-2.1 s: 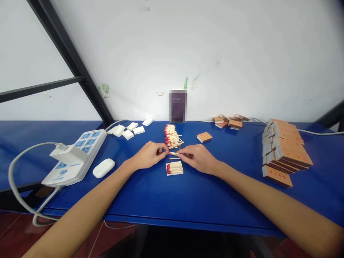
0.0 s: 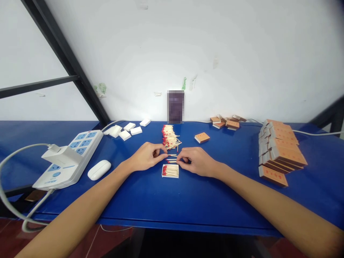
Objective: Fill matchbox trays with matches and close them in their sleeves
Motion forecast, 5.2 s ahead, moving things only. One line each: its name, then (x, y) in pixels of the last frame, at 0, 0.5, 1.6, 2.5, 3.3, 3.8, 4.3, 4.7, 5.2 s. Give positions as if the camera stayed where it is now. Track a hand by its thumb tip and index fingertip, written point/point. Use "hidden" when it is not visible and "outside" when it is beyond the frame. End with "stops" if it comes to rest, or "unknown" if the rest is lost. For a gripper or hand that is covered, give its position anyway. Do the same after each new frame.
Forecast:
single red-tipped match: hidden hidden hidden hidden (174, 148) (179, 146) (182, 150) (183, 151) (181, 153)
right hand: (179, 162)/(180, 165) (182, 158)/(180, 159) (182, 153)/(176, 151) (182, 156)/(178, 158) (185, 150)/(179, 149) (185, 147)/(180, 145) (190, 151)/(190, 153) (189, 151)/(189, 153) (186, 154)/(185, 156)

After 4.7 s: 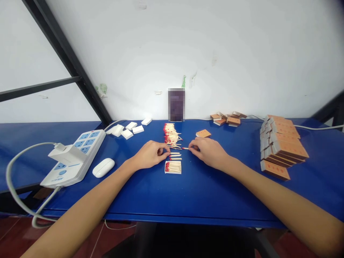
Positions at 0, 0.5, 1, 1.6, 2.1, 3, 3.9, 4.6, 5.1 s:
right hand: (191, 148)/(191, 150) (188, 151)/(187, 153) (178, 150)/(178, 153) (178, 149)/(176, 151) (181, 150)/(181, 152) (178, 153)/(178, 156) stops

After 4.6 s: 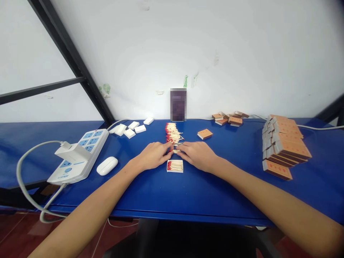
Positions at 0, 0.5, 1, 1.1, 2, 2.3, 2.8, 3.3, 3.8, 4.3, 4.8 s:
small bunch of red-tipped matches: (176, 151) (175, 150) (175, 149) (175, 149) (174, 148) (176, 159) (176, 163) hidden hidden hidden hidden
left hand: (173, 153)/(171, 153) (174, 153)/(170, 153) (174, 152)/(169, 152) (174, 152)/(169, 152) (174, 152)/(169, 153) (176, 162)/(168, 166) (169, 157)/(168, 159) (169, 159)/(162, 165) (171, 162)/(163, 167) (172, 160)/(166, 164) (174, 167)/(171, 161)
right hand: (178, 153)/(179, 153) (178, 151)/(180, 153) (177, 151)/(181, 153) (177, 151)/(180, 152) (178, 152)/(179, 150) (181, 163)/(186, 165) (181, 162)/(183, 166) (180, 159)/(179, 162) (177, 161)/(176, 164) (175, 162)/(174, 162) (180, 158)/(173, 160)

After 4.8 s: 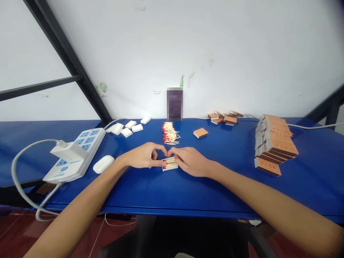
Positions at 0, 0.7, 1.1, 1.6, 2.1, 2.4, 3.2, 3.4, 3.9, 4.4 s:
left hand: (169, 165)/(167, 159) (168, 157)/(168, 157) (163, 148)/(163, 150) (162, 148)/(166, 145) (163, 149)/(167, 144) (161, 149)/(167, 145) (163, 148)/(168, 143) stops
right hand: (175, 156)/(169, 158) (170, 162)/(170, 160) (174, 165)/(174, 155) (179, 147)/(175, 145) (179, 148)/(172, 146) (179, 148)/(172, 146) (179, 147)/(171, 146) (179, 147)/(172, 143) (179, 146)/(175, 143) (179, 145)/(176, 144)

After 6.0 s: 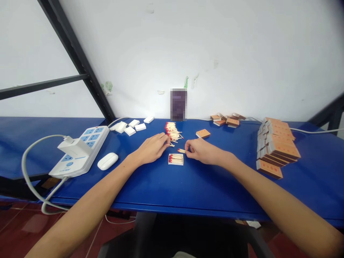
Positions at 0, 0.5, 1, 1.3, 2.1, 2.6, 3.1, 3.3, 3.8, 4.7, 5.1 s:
left hand: (169, 144)/(168, 147) (172, 152)/(170, 154) (171, 159)/(171, 155) (171, 160)/(169, 155) (173, 160)/(170, 155) (172, 157)/(171, 155) (170, 154)/(170, 156) (172, 153)/(170, 156) (172, 162)/(173, 155) (173, 154)/(167, 155) (174, 153)/(172, 158)
right hand: (187, 152)/(187, 154) (189, 156)/(189, 156) (190, 155)/(190, 156) (190, 151)/(192, 153) (180, 152)/(181, 153) (178, 155)/(178, 154) (178, 155)/(178, 155) (178, 154)/(176, 154) (178, 154)/(176, 156) stops

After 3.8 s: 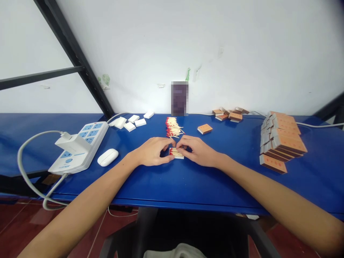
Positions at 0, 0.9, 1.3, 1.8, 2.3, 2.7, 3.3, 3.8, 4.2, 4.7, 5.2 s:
white matchbox tray with matches: (176, 153) (177, 154) (177, 154) (177, 155) (177, 153) (177, 152) (177, 150) (176, 152) (176, 152) (175, 145) (173, 147)
left hand: (173, 157)/(174, 150) (174, 149)/(168, 151) (175, 149)/(173, 153) (176, 150)/(172, 153) (176, 162)/(169, 154) (175, 157)/(171, 151) (174, 155)/(172, 148) (174, 156)/(170, 151) (174, 153)/(170, 151) (174, 151)/(171, 145) (168, 156)/(173, 148)
right hand: (179, 150)/(178, 152) (179, 151)/(179, 152) (178, 150)/(178, 153) (178, 150)/(178, 153) (176, 153)/(177, 152) (178, 149)/(177, 149) (178, 153)/(174, 147) (178, 157)/(176, 151) (179, 158)/(176, 150) (177, 147)/(174, 144) (179, 150)/(175, 149)

